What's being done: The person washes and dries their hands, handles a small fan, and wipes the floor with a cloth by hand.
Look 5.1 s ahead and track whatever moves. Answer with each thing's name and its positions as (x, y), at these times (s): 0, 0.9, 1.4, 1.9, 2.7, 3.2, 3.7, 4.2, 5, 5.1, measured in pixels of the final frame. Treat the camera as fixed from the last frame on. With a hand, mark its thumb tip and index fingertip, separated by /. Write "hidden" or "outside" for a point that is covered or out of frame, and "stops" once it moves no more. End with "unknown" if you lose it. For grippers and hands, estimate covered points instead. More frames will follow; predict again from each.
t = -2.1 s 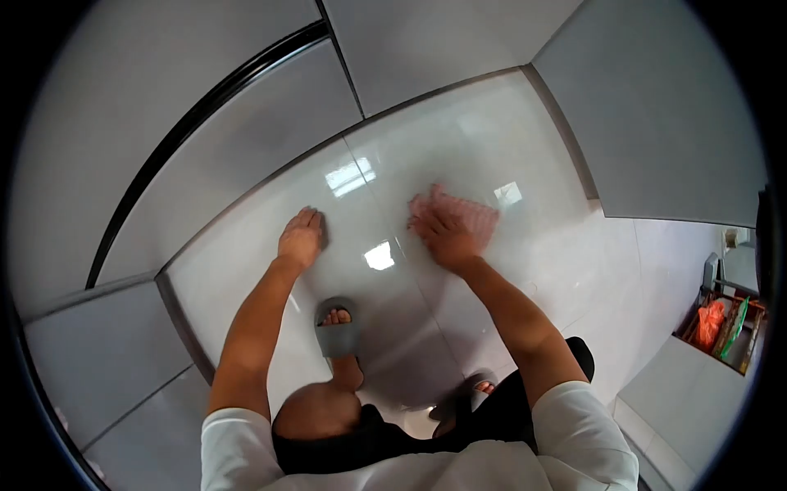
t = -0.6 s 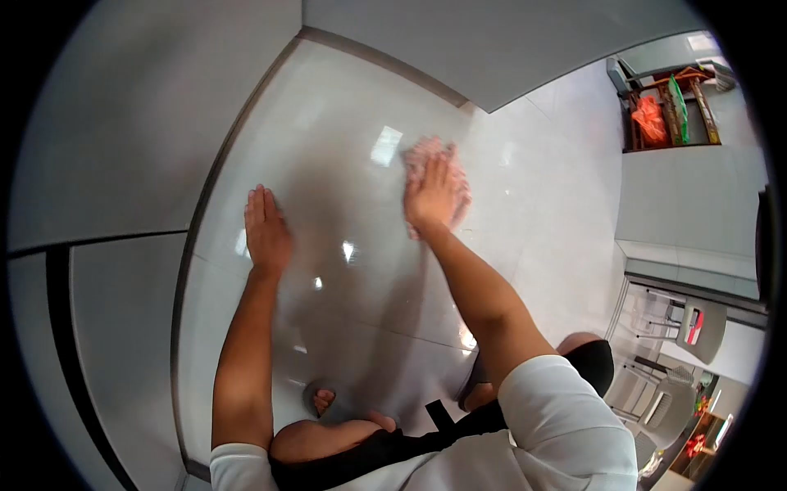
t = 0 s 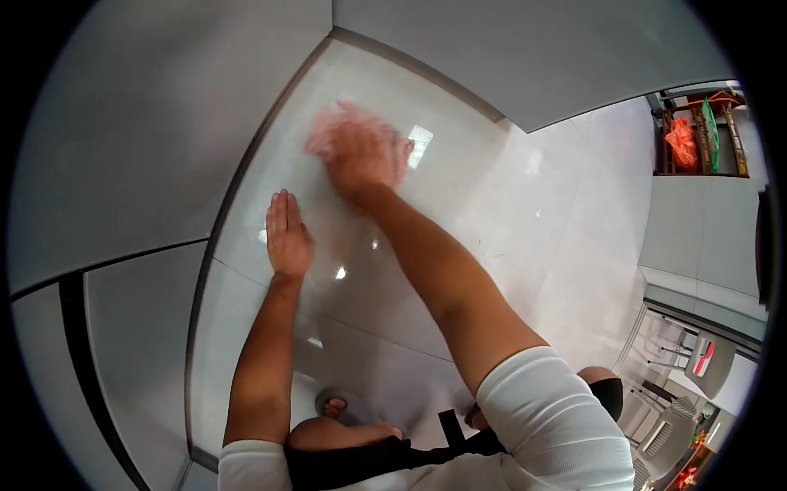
pink striped cloth: (359, 150) (394, 104) (451, 212) (537, 246) (536, 263) (519, 223) (487, 195) (565, 207) (558, 230) (535, 220)
left hand: (296, 219)/(291, 195) (297, 190)/(289, 167) (297, 192)/(292, 170) (346, 233)/(343, 209) (392, 248)/(395, 224) (374, 248)/(381, 223) (402, 227)/(405, 200) (436, 206)/(436, 177) (407, 222)/(404, 196) (394, 227)/(391, 201)
right hand: (330, 152)/(338, 129) (366, 93)/(384, 76) (410, 194)/(430, 176) (520, 229)/(536, 215) (521, 254)/(531, 238) (511, 215)/(506, 194) (463, 198)/(467, 173) (552, 190)/(565, 181) (550, 210)/(559, 201) (516, 203)/(529, 188)

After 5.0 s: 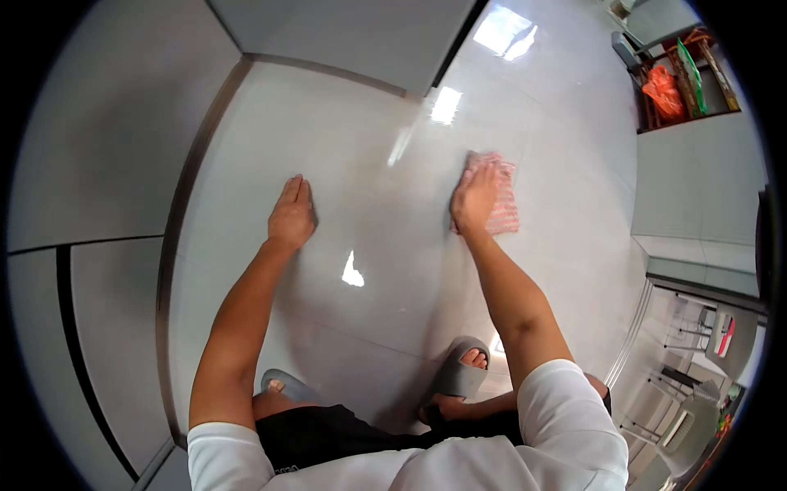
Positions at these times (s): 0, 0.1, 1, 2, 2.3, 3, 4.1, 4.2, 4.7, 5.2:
pink striped cloth: (487, 194) (449, 185) (378, 175) (275, 341) (334, 421) (302, 435) (322, 459) (346, 469) (364, 468) (452, 468)
left hand: (306, 204)/(304, 182) (295, 210)/(292, 188) (294, 365)/(278, 346) (331, 437)/(314, 435) (339, 452)/(326, 452) (356, 462)/(343, 464) (440, 467)/(433, 474) (441, 468)/(433, 473) (471, 466)/(471, 475) (504, 458)/(503, 466)
right hand: (469, 172)/(484, 163) (420, 170)/(435, 152) (348, 189)/(346, 152) (272, 362)/(251, 348) (345, 437)/(325, 433) (315, 445)/(298, 445) (332, 469)/(315, 468) (357, 476)/(341, 479) (379, 471)/(362, 476) (465, 464)/(455, 472)

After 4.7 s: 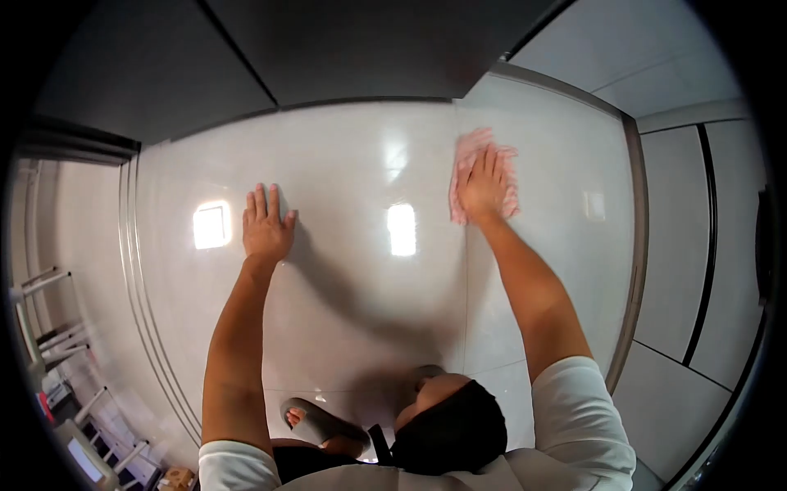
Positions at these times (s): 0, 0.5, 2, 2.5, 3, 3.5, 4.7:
pink striped cloth: (483, 177) (340, 215) (296, 235) (332, 225) (304, 301) (282, 278) (210, 183)
left hand: (290, 212)/(272, 185) (234, 243)/(217, 218) (196, 268)/(180, 251) unknown
right hand: (454, 167)/(472, 145) (320, 231)/(319, 196) (276, 239)/(279, 208) (307, 222)/(323, 191) (293, 327)/(280, 301) (263, 294)/(260, 260) (192, 197)/(192, 168)

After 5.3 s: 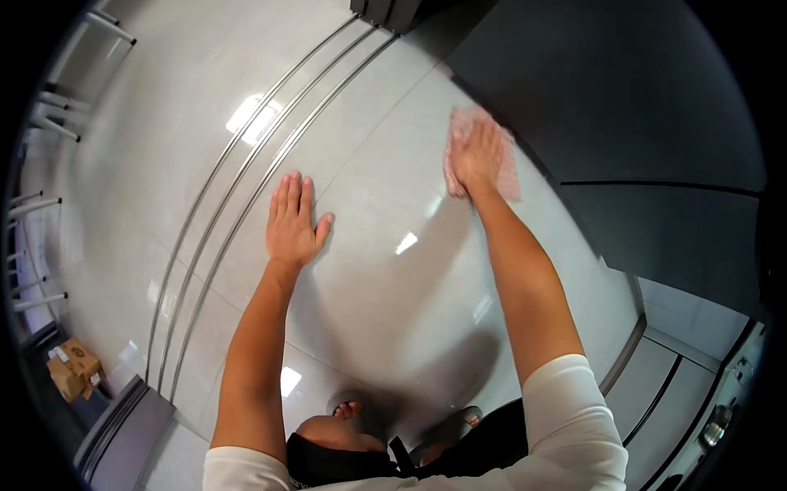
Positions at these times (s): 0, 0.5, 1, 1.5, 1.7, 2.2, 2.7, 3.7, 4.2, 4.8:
pink striped cloth: (481, 153) (457, 184) (363, 148) (329, 305) (329, 314) (306, 261) (300, 337) (211, 369) (245, 388) (196, 392)
left hand: (327, 213)/(306, 178) (326, 214)/(302, 178) (302, 230)/(296, 188) (253, 376)/(235, 345) (258, 400)/(241, 375) (253, 384)/(224, 371) (232, 404)/(209, 397) (228, 417)/(207, 410) unknown
right hand: (457, 134)/(480, 120) (431, 180)/(453, 150) (328, 152)/(334, 116) (301, 331)/(287, 298) (308, 337)/(293, 306) (271, 270)/(266, 236) (286, 346)/(276, 317) (204, 380)/(185, 359) (241, 394)/(225, 373) (204, 409)/(183, 397)

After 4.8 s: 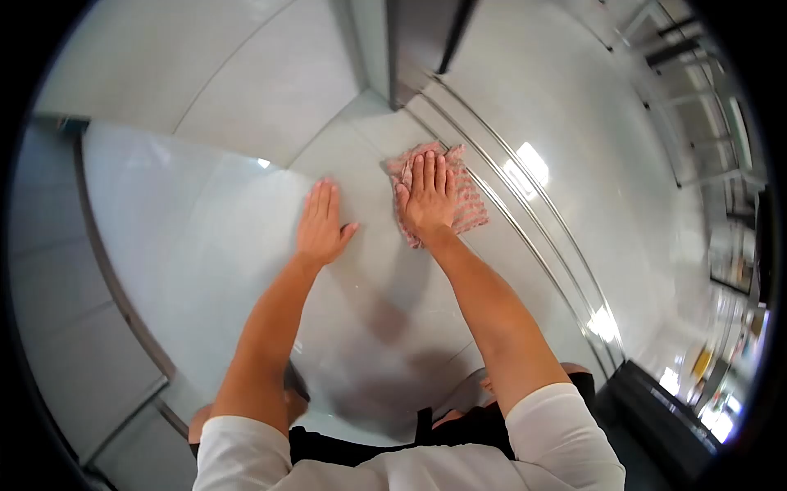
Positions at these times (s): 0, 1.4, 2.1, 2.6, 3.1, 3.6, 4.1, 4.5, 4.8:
pink striped cloth: (434, 193) (394, 224) (384, 262) (300, 265) (305, 277) (425, 308) (373, 327) (422, 383) (366, 346)
left hand: (356, 225)/(340, 186) (347, 359)/(298, 325) (346, 357)/(296, 324) (364, 369)/(322, 362) (424, 402)/(400, 401) (432, 402)/(407, 401) (449, 413)/(428, 414) (453, 422)/(428, 428) (459, 427)/(436, 433)
right hand: (401, 185)/(421, 156) (374, 233)/(372, 199) (357, 262)/(370, 228) (287, 287)/(266, 257) (293, 292)/(273, 287) (429, 316)/(414, 326) (386, 342)/(359, 345) (428, 392)/(408, 398) (375, 359)/(349, 362)

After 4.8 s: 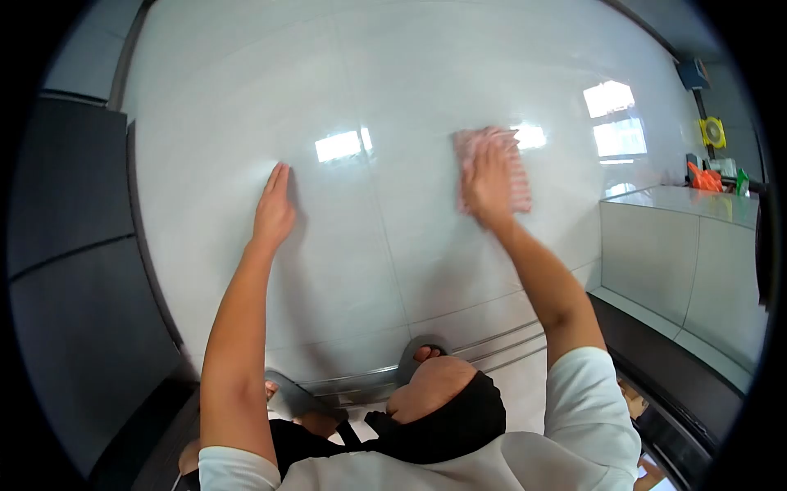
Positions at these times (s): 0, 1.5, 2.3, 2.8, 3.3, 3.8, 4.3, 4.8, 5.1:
pink striped cloth: (492, 172) (384, 167) (484, 105) (313, 145) (408, 74) (267, 116) (416, 91) (357, 91) (342, 42)
left hand: (278, 202)/(285, 166) (225, 237)/(218, 208) (275, 184)/(281, 153) (189, 206)/(197, 183) (227, 155)/(228, 130) (213, 145)/(208, 126) (252, 102)/(246, 87) (258, 58)/(253, 47) (260, 57)/(255, 46)
right hand: (466, 166)/(481, 140) (363, 184)/(359, 152) (468, 98)/(484, 77) (291, 176)/(279, 148) (394, 70)/(405, 51) (245, 136)/(238, 117) (390, 100)/(398, 74) (332, 110)/(337, 83) (321, 47)/(325, 27)

